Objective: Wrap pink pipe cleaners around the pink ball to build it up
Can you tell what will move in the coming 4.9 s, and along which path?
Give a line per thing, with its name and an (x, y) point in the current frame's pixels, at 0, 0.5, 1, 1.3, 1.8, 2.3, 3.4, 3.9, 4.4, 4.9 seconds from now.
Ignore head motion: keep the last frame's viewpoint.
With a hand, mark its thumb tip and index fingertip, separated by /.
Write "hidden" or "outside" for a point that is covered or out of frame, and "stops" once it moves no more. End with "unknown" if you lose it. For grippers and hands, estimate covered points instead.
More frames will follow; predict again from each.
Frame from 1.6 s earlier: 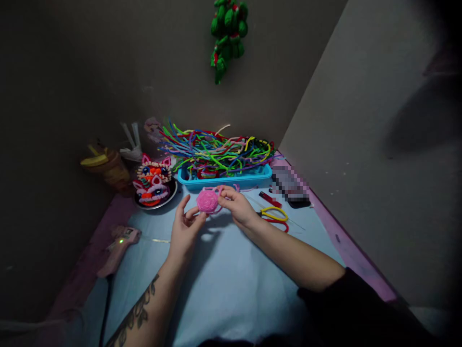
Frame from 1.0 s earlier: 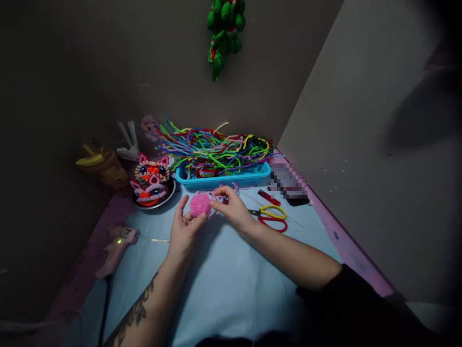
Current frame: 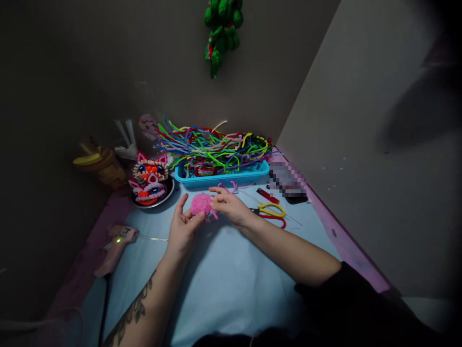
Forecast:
right hand: (207, 203)/(211, 209) (207, 214)/(201, 213) (208, 202)/(207, 198) (204, 210)/(207, 209) (204, 214)/(211, 212) (208, 202)/(210, 204) (214, 202)/(208, 203) (214, 202)/(210, 205) (211, 204)/(213, 208) (211, 204)/(209, 200)

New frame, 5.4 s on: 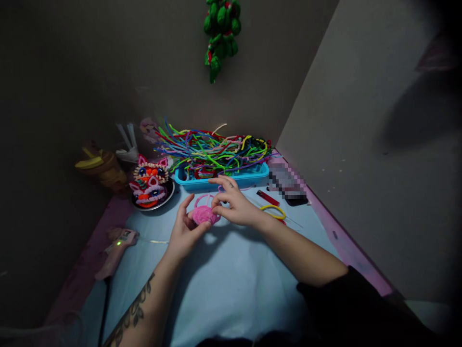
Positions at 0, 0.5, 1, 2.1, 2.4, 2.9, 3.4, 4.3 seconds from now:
pink pipe-cleaner ball with loop frame: (204, 213) (204, 212) (208, 204) (208, 199) (207, 205) (209, 211) (207, 205) (200, 212)
left hand: (210, 223)/(194, 195) (209, 220)/(194, 196) (192, 206)/(184, 200) (188, 205)/(190, 202) (195, 209)/(199, 212) (189, 206)/(195, 212) (186, 204)/(190, 206) (195, 210)/(188, 198)
right hand: (214, 209)/(214, 211) (213, 203)/(211, 206) (213, 196)/(216, 202) (216, 204)/(205, 196) (216, 207)/(207, 205) (216, 211)/(210, 211) (212, 209)/(209, 208) (206, 207)/(207, 209)

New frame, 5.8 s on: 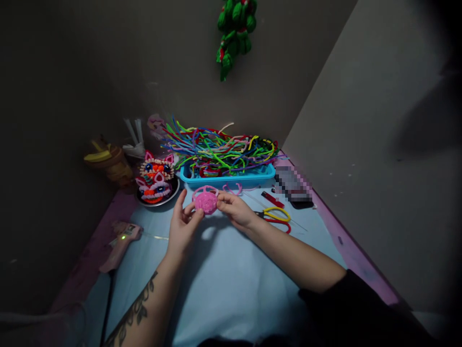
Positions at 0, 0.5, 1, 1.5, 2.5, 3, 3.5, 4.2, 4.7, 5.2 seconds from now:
pink pipe-cleaner ball with loop frame: (206, 201) (203, 204) (199, 203) (206, 204) (204, 214) (203, 214) (205, 216) (206, 217) (193, 200) (188, 199)
short pink pipe cleaner: hidden hidden hidden hidden hidden hidden hidden (237, 101) (214, 196) (214, 206)
left hand: (203, 210)/(185, 191) (203, 211)/(188, 193) (193, 204)/(185, 197) (177, 199)/(190, 194) (202, 209)/(193, 197) (199, 208)/(194, 199) (201, 210)/(197, 200) (199, 211)/(196, 201) (192, 205)/(193, 199) (193, 205)/(194, 206)
right hand: (215, 203)/(217, 207) (210, 210)/(214, 210) (222, 196)/(223, 197) (217, 197)/(213, 197) (254, 152)/(252, 153) (253, 134)/(246, 134) (252, 149)/(248, 148) (247, 106)/(248, 108) (226, 191)/(223, 196) (229, 201)/(225, 203)

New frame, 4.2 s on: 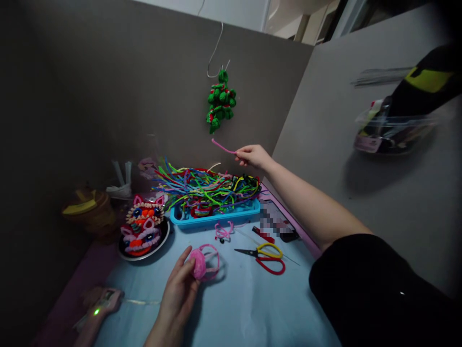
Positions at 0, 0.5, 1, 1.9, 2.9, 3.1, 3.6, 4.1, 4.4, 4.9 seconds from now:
pink pipe-cleaner ball with loop frame: (201, 264) (189, 247) (183, 247) (202, 255) (206, 258) (210, 265) (202, 264) (202, 264) (203, 266) (208, 262)
short pink pipe cleaner: (227, 149) (212, 243) (212, 252) (214, 260) hidden hidden hidden hidden hidden hidden
left hand: (195, 260)/(191, 246) (191, 256)/(190, 247) (191, 255)/(191, 255) (212, 264)/(211, 272) (212, 267)/(211, 273) (210, 263)/(211, 263) (189, 258)/(190, 249) (190, 268)/(190, 258) (190, 269)/(193, 267) (191, 271)/(191, 263)
right hand: (235, 154)/(235, 155) (224, 236)/(222, 241) (226, 245)/(222, 248) (215, 266)/(212, 266) (218, 264)/(214, 267) (222, 254)/(217, 256) (228, 239)/(225, 241) (219, 258)/(217, 257) (217, 264)/(215, 266) (219, 252)/(214, 248)

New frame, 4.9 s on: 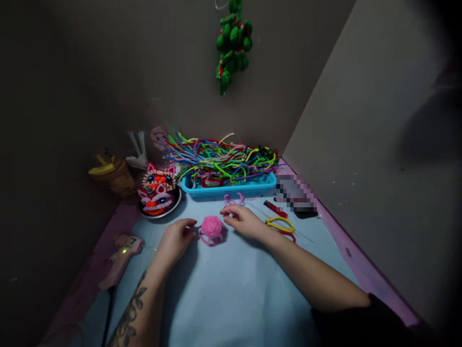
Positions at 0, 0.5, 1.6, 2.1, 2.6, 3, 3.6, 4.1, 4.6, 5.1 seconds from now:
short pink pipe cleaner: hidden hidden hidden hidden hidden (226, 220) (220, 226) (218, 232) (219, 236) (227, 242)
long pink pipe cleaner: hidden hidden hidden (149, 123) (169, 198) (195, 294) (191, 298) (186, 312) (185, 307) (181, 328)
left hand: (197, 232)/(199, 226) (174, 155)/(175, 155) (179, 148)/(177, 147) (119, 100)/(110, 103) unknown
right hand: (225, 219)/(220, 216) (238, 201)/(229, 201) (239, 200)/(231, 199) (240, 199)/(232, 199) (248, 191)/(242, 189) (226, 221)/(227, 218) (218, 230)/(220, 225) (221, 231)/(217, 234) (217, 234)/(216, 234) (219, 245)/(222, 242)

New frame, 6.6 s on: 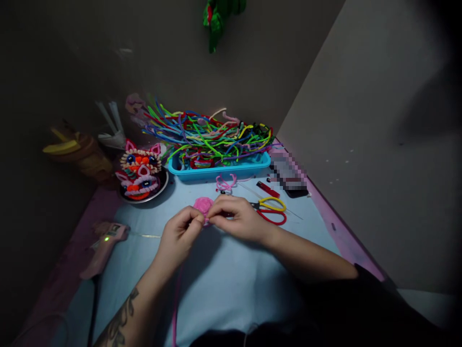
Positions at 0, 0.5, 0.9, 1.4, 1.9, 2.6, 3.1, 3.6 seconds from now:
short pink pipe cleaner: (209, 221) (233, 233) (237, 233) (236, 244) hidden hidden (212, 226) (213, 218)
long pink pipe cleaner: (177, 294) (169, 317) (166, 334) (174, 314) (182, 298) (177, 293) (174, 290) (209, 220)
left hand: (201, 218)/(201, 228) (207, 226)/(207, 234) (209, 230)/(210, 237) (207, 225)/(208, 234) (206, 221)/(204, 232) (207, 224)/(212, 216) (211, 226)/(206, 233) (206, 223)/(209, 220)
right hand: (211, 221)/(209, 223) (211, 229)/(214, 229) (214, 233)/(216, 232) (210, 226)/(214, 227) (212, 225)/(213, 228) (214, 217)/(213, 219) (215, 223)/(212, 223) (213, 216)/(215, 221)

